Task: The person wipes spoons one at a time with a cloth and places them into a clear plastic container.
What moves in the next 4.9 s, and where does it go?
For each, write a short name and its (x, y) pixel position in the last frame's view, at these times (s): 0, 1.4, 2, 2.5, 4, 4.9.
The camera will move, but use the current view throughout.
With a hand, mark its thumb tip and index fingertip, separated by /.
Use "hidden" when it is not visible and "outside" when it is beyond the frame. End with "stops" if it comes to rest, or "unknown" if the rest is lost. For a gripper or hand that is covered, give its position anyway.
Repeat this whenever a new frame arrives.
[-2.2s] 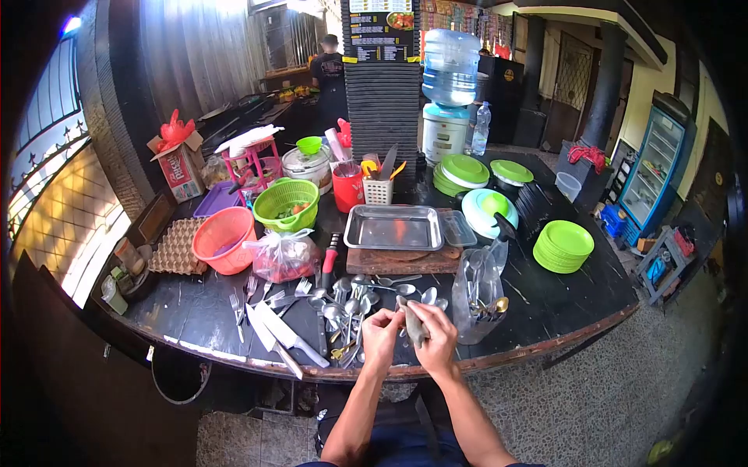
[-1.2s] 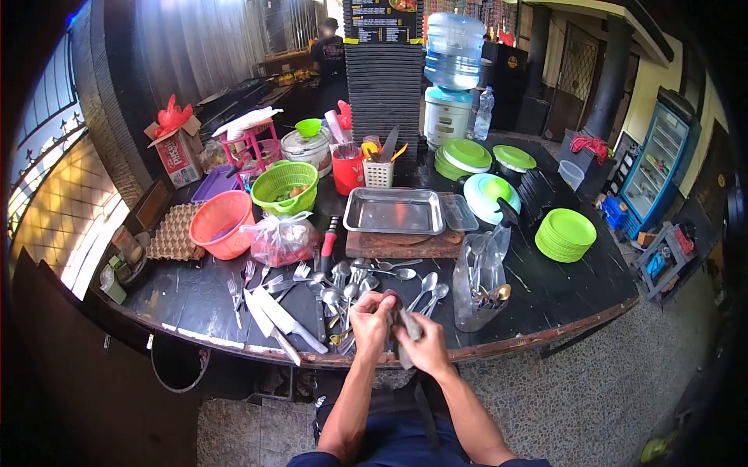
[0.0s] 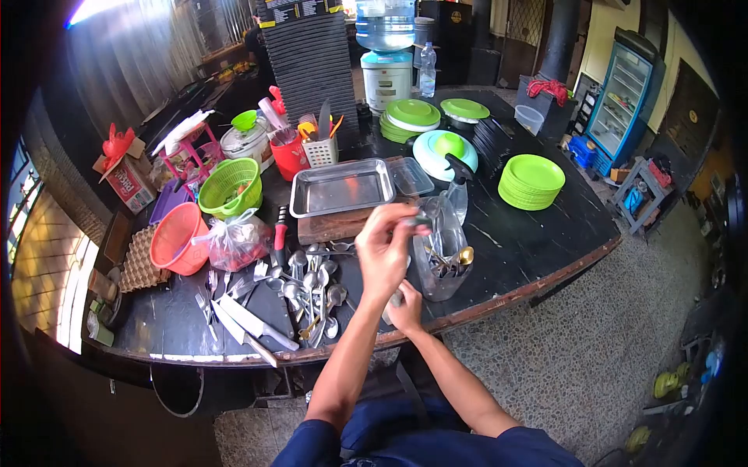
grey-beige cloth: (394, 304) (396, 293) (390, 293) (369, 288) (373, 292) (381, 300)
steel spoon: hidden hidden (326, 260) (352, 287) hidden hidden
left hand: (414, 219)/(416, 211) (363, 264)/(360, 263) (324, 265)/(321, 262) (352, 279)/(349, 279) (367, 287)/(379, 281) (366, 285)/(360, 286)
right hand: (383, 290)/(389, 281) (392, 285)/(397, 278) (389, 282)/(393, 274) (376, 288)/(366, 264) (377, 299)/(377, 274) (372, 290)/(372, 278)

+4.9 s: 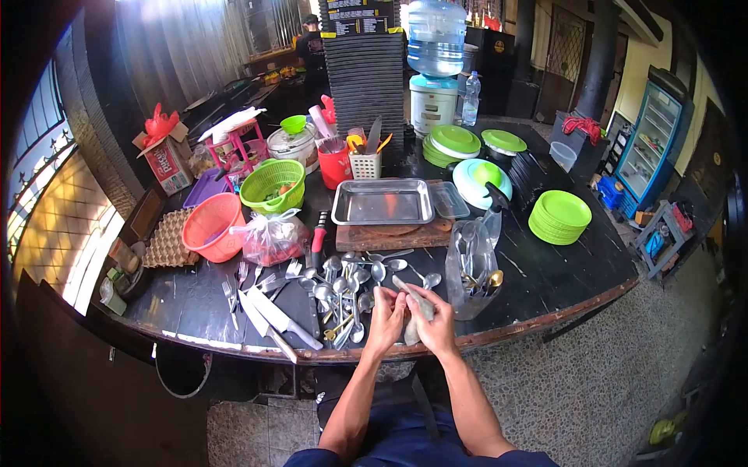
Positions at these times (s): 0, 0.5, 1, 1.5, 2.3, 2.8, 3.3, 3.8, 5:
grey-beige cloth: (416, 308) (407, 320) (398, 346) (402, 297) (405, 326) (408, 326) (409, 310) (416, 316) (425, 305)
steel spoon: hidden (394, 297) (360, 308) (371, 304) (389, 296) (359, 299) (387, 266) (469, 265) hidden
steel spoon: hidden hidden (421, 290) (421, 290) (421, 290) (421, 290) (421, 290) hidden (411, 275)
left hand: (402, 294)/(395, 295) (393, 287)/(393, 280) (332, 283)/(336, 285) (392, 294)/(394, 278) (393, 290)/(400, 289) (333, 280)/(338, 282) (375, 256)/(378, 251) (472, 261)/(476, 254) (413, 274)/(409, 271)
right hand: (409, 298)/(410, 287) (398, 306)/(399, 301) (386, 336)/(392, 332) (402, 301)/(402, 282) (397, 315)/(395, 311) (397, 321)/(395, 314) (407, 303)/(412, 301) (411, 302)/(415, 299) (425, 296)/(428, 295)

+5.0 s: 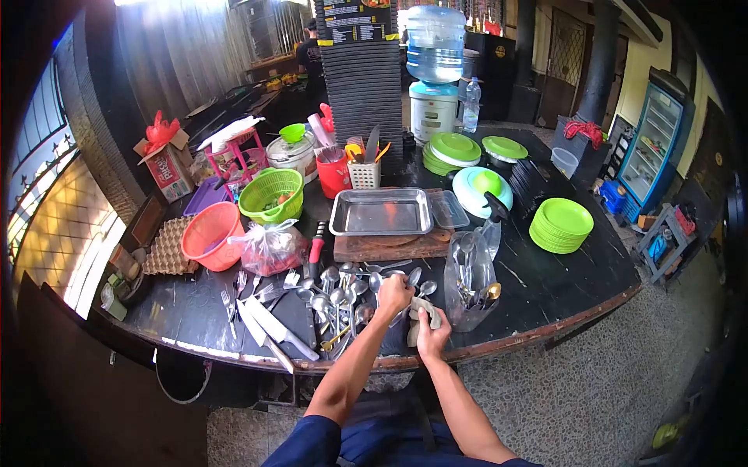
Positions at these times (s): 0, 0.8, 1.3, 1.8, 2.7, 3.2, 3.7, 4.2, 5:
grey-beige cloth: (422, 318) (405, 321) (400, 323) (399, 319) (395, 344) (426, 302) (397, 312) (402, 309) (396, 340)
steel spoon: (409, 286) (373, 326) (364, 334) (362, 328) (369, 325) (377, 324) (386, 325) (390, 321) (387, 317)
left hand: (410, 285)/(406, 282) (397, 315)/(393, 312) (389, 324)/(386, 317) (386, 318)/(380, 317) (391, 326)/(384, 307) (378, 310)/(378, 308) (378, 335)/(387, 313) (382, 325)/(378, 319) (382, 309)/(383, 302)
right hand: (422, 308)/(425, 307) (405, 305)/(402, 301) (405, 306)/(402, 304) (405, 317)/(416, 294) (388, 350)/(384, 323) (438, 297)/(441, 287) (403, 329)/(387, 313) (406, 314)/(399, 296) (381, 331)/(378, 331)

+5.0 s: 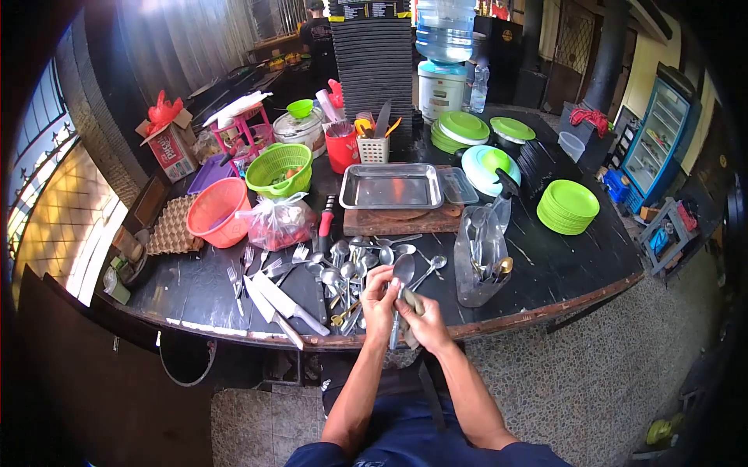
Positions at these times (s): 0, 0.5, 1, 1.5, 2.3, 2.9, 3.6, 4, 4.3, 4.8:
grey-beige cloth: (411, 312) (402, 346) (418, 281) (410, 278) (408, 288) (406, 285) (392, 291) (386, 312) (396, 303) (414, 298)
steel spoon: (400, 290) (346, 284) (396, 272) (397, 270) (395, 274) (391, 280) (383, 292) (379, 298) (381, 283) (345, 274)
left hand: (397, 280)/(398, 273) (334, 271)/(330, 272) (394, 276)/(389, 261) (396, 281)/(395, 265) (393, 283)/(390, 271) (400, 283)/(400, 273) (382, 277)/(394, 266) (359, 276)/(372, 270) (368, 273)/(369, 269) (319, 263)/(318, 259)
right hand: (396, 303)/(392, 303) (393, 347)/(386, 335) (413, 274)/(414, 259) (420, 287)/(411, 260) (414, 293)/(411, 266) (408, 287)/(411, 262) (398, 299)/(392, 272) (397, 321)/(388, 300) (392, 306)/(394, 289) (410, 298)/(412, 286)

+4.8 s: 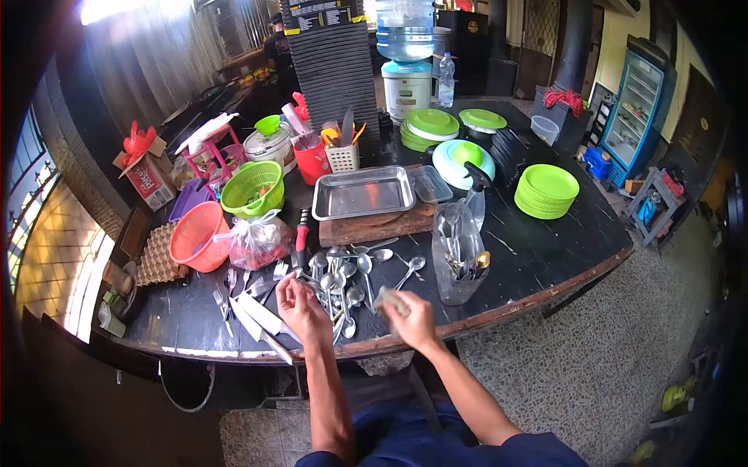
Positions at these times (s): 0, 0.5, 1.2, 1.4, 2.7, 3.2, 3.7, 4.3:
grey-beige cloth: (392, 304) (407, 303) (407, 302) (411, 294) (411, 296) (410, 296) (415, 284) (389, 293)
steel spoon: (318, 287) (436, 224) hidden hidden hidden hidden hidden hidden
steel spoon: (375, 255) (375, 255) (375, 255) (383, 254) (357, 256) (365, 271) (374, 277) hidden
left hand: (291, 280)/(290, 276) (422, 215)/(426, 210) (427, 234)/(431, 224) (393, 256)/(390, 247) (349, 247)/(359, 248) (364, 273)/(362, 268) (375, 276)/(368, 264) (376, 282)/(382, 270)
right hand: (387, 304)/(388, 291) (398, 299)/(400, 290) (402, 298)/(405, 290) (409, 291)/(412, 284) (411, 291)/(414, 284) (409, 292)/(414, 284) (415, 281)/(419, 265) (391, 298)/(387, 279)

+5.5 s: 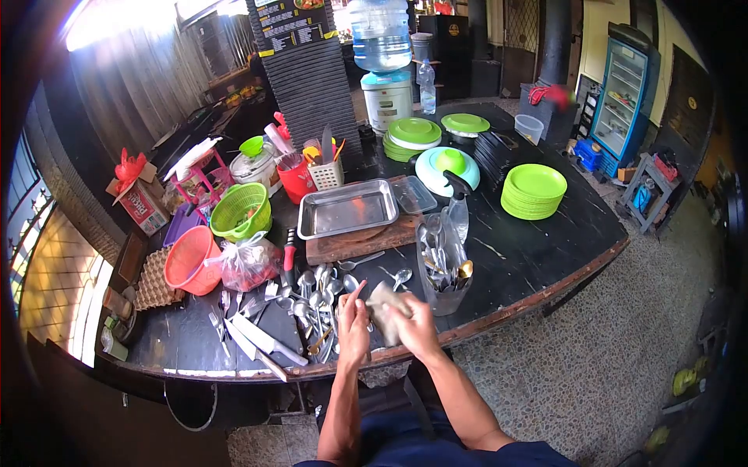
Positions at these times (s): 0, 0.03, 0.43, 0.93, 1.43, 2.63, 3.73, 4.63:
grey-beige cloth: (387, 308) (389, 306) (376, 311) (372, 324) (391, 320) (365, 349) (376, 300) (378, 328)
steel spoon: hidden hidden (347, 309) (356, 310) (352, 313) (338, 324) hidden hidden
left hand: (359, 298)/(364, 284) (358, 298)/(363, 284) (362, 302)/(338, 295) (351, 299)/(356, 298) (342, 293)/(346, 296) (319, 295)/(326, 294) (363, 299)/(376, 295) (360, 300)/(354, 289)
right hand: (387, 307)/(385, 300) (391, 302)/(390, 294) (372, 307)/(372, 304) (363, 330)/(369, 324) (388, 320)/(391, 308) (358, 355)/(361, 343) (387, 308)/(379, 286) (372, 332)/(374, 319)

